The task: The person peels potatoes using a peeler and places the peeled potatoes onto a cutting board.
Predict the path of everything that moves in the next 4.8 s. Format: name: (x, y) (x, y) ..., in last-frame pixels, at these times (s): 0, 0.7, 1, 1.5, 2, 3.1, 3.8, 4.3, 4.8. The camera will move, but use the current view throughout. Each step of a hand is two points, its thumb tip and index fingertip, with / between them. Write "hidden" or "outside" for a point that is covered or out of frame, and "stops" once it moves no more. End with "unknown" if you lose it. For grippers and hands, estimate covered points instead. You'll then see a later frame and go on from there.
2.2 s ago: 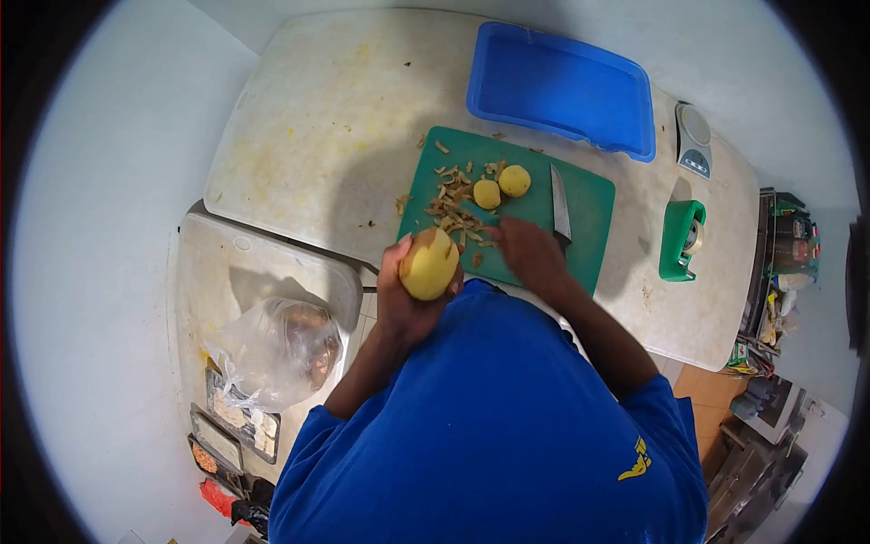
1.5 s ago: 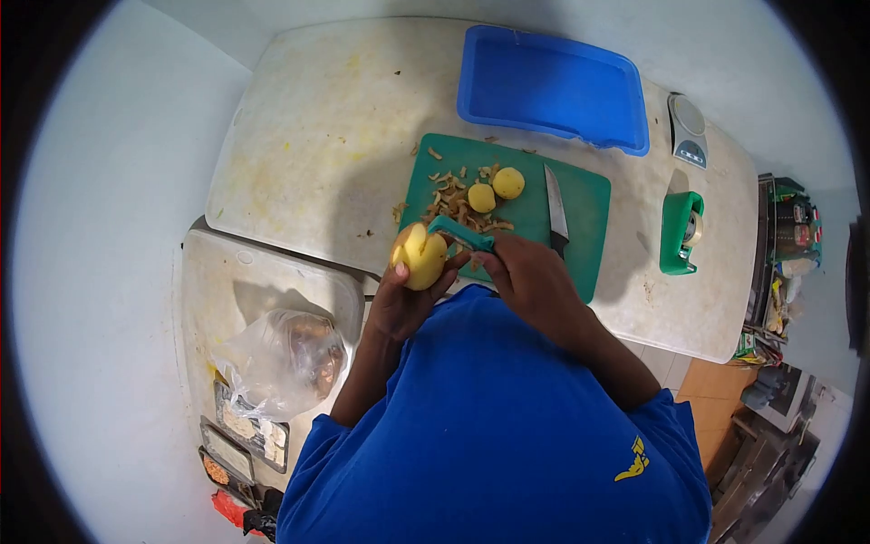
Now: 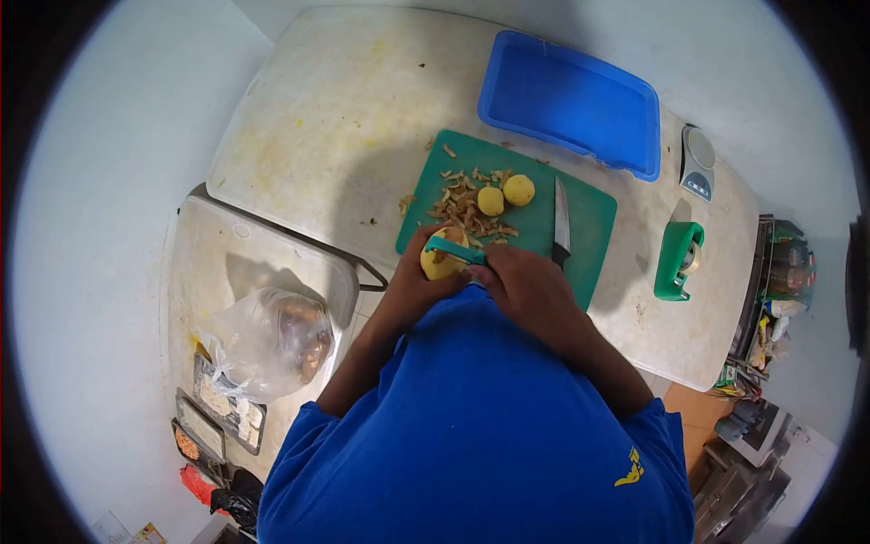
large yellow potato: (443, 254) (439, 262) (434, 250) (440, 249) (446, 257) (424, 250) (418, 250) (423, 255) (438, 250)
teal vegetable peeler: (469, 254) (483, 237) (522, 207) (467, 259) (513, 221) (481, 229) (467, 246) (469, 242) (511, 221)
left hand: (469, 277)/(452, 228) (463, 284)/(444, 237) (460, 268)/(437, 222) (467, 268)/(457, 235) (466, 272)/(446, 227) (440, 257)/(419, 219) (441, 254)/(412, 218) (448, 257)/(413, 224) (427, 251)/(432, 219)
right hand: (475, 269)/(491, 268) (484, 249)/(501, 251) (521, 220)/(535, 232) (469, 270)/(484, 264) (513, 234)/(527, 244) (477, 246)/(493, 251) (467, 260)/(481, 254) (472, 255)/(488, 257) (509, 230)/(519, 249)

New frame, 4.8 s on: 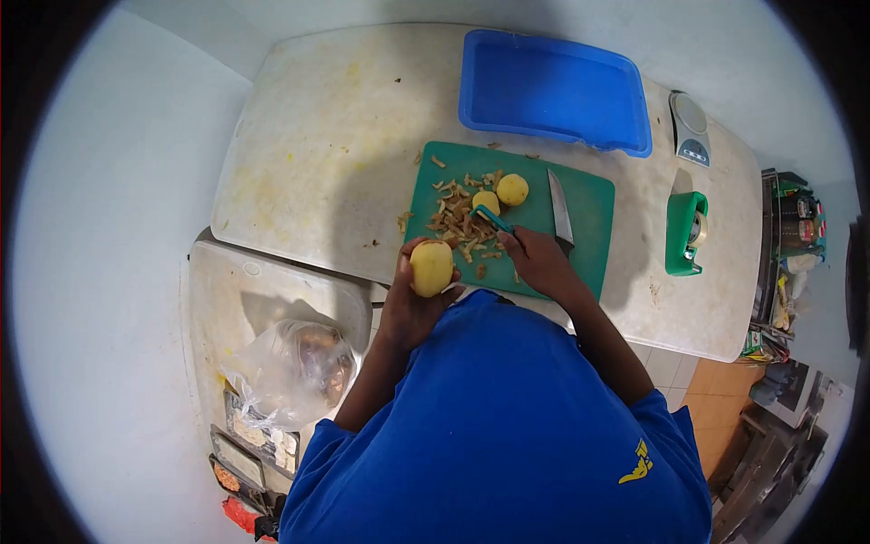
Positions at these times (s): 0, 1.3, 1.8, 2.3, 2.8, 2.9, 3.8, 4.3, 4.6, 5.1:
large yellow potato: (431, 268) (437, 281) (441, 296) (432, 278) (431, 287) (434, 286) (432, 282) (435, 288) (431, 281) (403, 279)
teal vegetable peeler: (503, 226) (461, 282) (491, 255) (465, 271) (494, 236) (496, 231) (466, 263) (461, 273) (474, 255) (492, 239)
left hand: (419, 271)/(422, 237) (463, 295)/(433, 262) (462, 308)/(438, 270) (460, 290)/(434, 256) (459, 308)/(434, 269) (458, 303)/(436, 265) (452, 304)/(441, 254) (456, 309)/(445, 266) (450, 304)/(446, 263) (386, 273)/(412, 261)
right hand: (502, 235)/(516, 251) (464, 294)/(475, 279) (489, 265)/(505, 264) (467, 284)/(487, 283) (493, 251)/(512, 256) (495, 246)/(512, 254) (469, 274)/(488, 273) (465, 286)/(484, 282) (477, 268)/(496, 266) (494, 248)/(509, 257)

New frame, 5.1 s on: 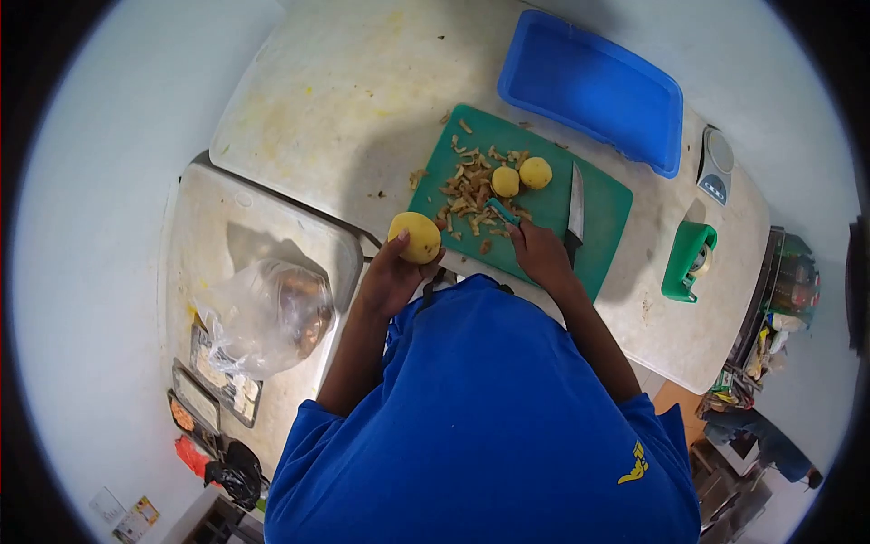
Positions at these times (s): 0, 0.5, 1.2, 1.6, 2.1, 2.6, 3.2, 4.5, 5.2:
large yellow potato: (415, 238) (423, 261) (397, 262) (403, 262) (402, 259) (408, 266) (404, 246) (400, 249) (409, 256)
teal vegetable peeler: (510, 218) (469, 236) (417, 253) (425, 239) (443, 218) (428, 198) (433, 238) (469, 206) (432, 239)
left hand: (399, 227)/(427, 221) (413, 268)/(424, 244) (424, 273)/(390, 239) (432, 272)/(399, 246) (433, 270)/(395, 241) (440, 280)/(403, 244) (380, 241)/(412, 231) (435, 263)/(395, 224) (439, 268)/(401, 236)
right hand: (510, 226)/(522, 240) (468, 250)/(479, 248) (428, 265)/(444, 261) (434, 250)/(445, 244) (430, 239)/(449, 224) (411, 220)/(429, 212) (440, 249)/(456, 244) (475, 219)/(491, 223) (441, 252)/(461, 250)

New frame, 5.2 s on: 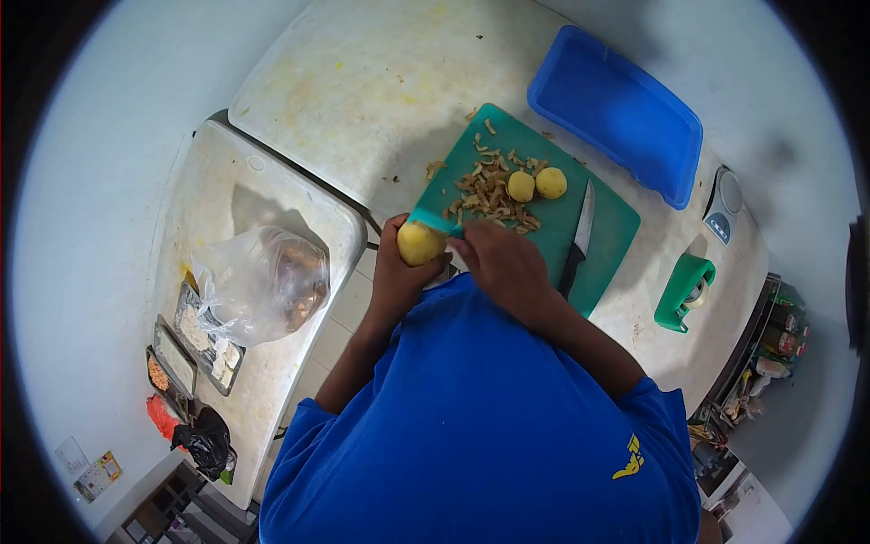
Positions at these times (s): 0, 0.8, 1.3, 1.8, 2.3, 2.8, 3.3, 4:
large yellow potato: (421, 241) (434, 216) (441, 218) (427, 225) (439, 238) (445, 244) (518, 226) (556, 217)
teal vegetable peeler: (449, 227) (505, 213) (479, 209) (505, 187) (528, 261) (559, 244) (564, 252) (564, 252)
left hand: (450, 257)/(417, 220) (414, 218)/(429, 203) (448, 233)/(433, 197) (434, 241)/(412, 206) (442, 245)/(428, 221) (446, 249)/(436, 232) (525, 242)/(515, 210) (552, 231)/(560, 206)
right hand: (456, 241)/(475, 243) (505, 229)/(518, 241) (481, 222)/(496, 231) (508, 204)/(525, 213) (526, 272)/(530, 258) (546, 250)/(561, 247) (547, 251)/(575, 228) (550, 254)/(570, 238)

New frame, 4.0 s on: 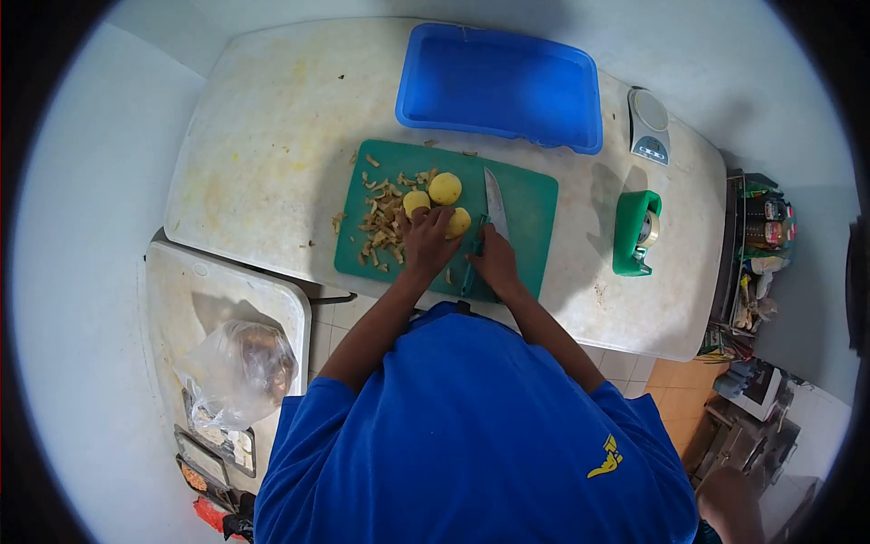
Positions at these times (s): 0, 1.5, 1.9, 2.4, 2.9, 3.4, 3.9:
large yellow potato: (454, 222) (456, 233) (459, 222) (456, 217) (461, 218) (460, 212) (369, 263)
left hand: (457, 236)/(452, 210) (455, 253)/(452, 223) (418, 243)/(407, 212) (414, 236)/(405, 208) (453, 229)/(464, 206) (462, 228)/(452, 193) (348, 255)/(376, 252)
right hand: (469, 256)/(483, 233) (457, 236)/(458, 227) (458, 240)/(467, 197) (457, 234)/(462, 191) (464, 268)/(487, 243) (469, 262)/(489, 239) (429, 217)/(415, 190)

